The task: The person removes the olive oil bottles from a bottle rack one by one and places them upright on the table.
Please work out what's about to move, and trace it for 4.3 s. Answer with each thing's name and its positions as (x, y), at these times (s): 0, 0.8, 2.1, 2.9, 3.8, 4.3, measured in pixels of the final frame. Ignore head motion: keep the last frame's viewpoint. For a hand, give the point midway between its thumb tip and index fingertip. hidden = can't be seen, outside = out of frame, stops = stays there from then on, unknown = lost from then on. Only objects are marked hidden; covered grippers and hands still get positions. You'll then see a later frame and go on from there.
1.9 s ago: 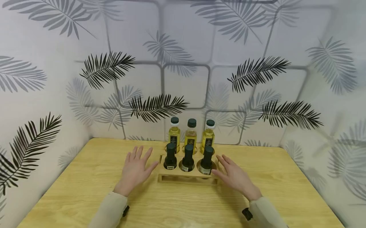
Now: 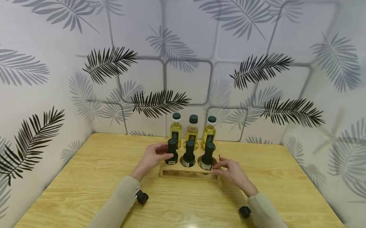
small dark olive oil bottle: (172, 153) (172, 153) (171, 152) (170, 150) (163, 144) (155, 143)
left hand: (174, 147) (177, 148) (177, 146) (175, 142) (167, 135) (159, 134)

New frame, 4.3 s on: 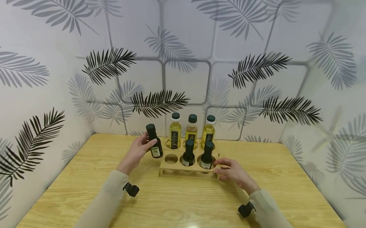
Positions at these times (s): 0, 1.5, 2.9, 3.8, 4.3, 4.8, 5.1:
small dark olive oil bottle: (154, 142) (147, 142) (148, 139) stops
left hand: (159, 134) (150, 133) (151, 133) (148, 136) (153, 139) (163, 141) (167, 142)

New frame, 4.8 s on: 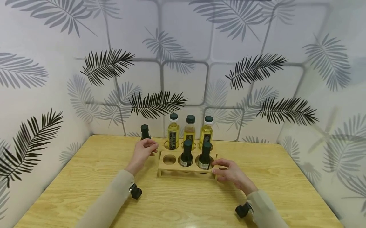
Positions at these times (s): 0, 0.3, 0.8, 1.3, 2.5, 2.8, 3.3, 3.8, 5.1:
small dark olive oil bottle: (186, 155) (186, 155) (186, 155) (186, 155) (187, 154) (187, 154) (185, 153) (183, 151) (164, 143)
left hand: (161, 141) (166, 142) (173, 144) (180, 146) (191, 150) (191, 150) (189, 147) (187, 145) (168, 135)

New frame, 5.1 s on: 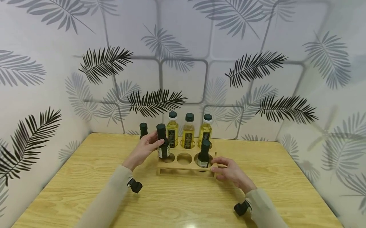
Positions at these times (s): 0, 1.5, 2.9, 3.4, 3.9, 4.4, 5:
small dark olive oil bottle: (163, 142) (132, 145) (130, 140) (130, 139) stops
left hand: (167, 133) (138, 135) (135, 135) (133, 133) (133, 132) (132, 132) (130, 129)

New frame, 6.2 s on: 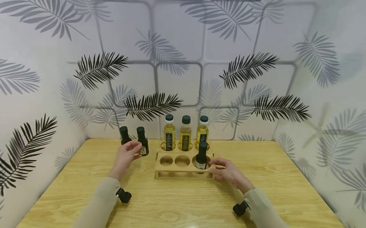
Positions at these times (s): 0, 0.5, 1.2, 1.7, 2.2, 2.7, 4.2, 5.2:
left hand: (146, 142) (160, 146) (166, 146) (172, 146) (181, 148) (186, 148) (203, 150) (202, 147)

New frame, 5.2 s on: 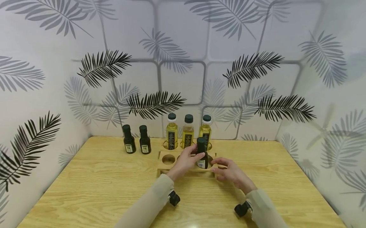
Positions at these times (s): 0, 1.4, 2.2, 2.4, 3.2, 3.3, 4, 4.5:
small dark olive oil bottle: (202, 154) (179, 148) (152, 147) (148, 148) (129, 149) (128, 149) (119, 147) (115, 145)
left hand: (204, 146) (182, 139) (157, 140) (153, 141) (136, 141) (135, 141) (126, 138) (122, 137)

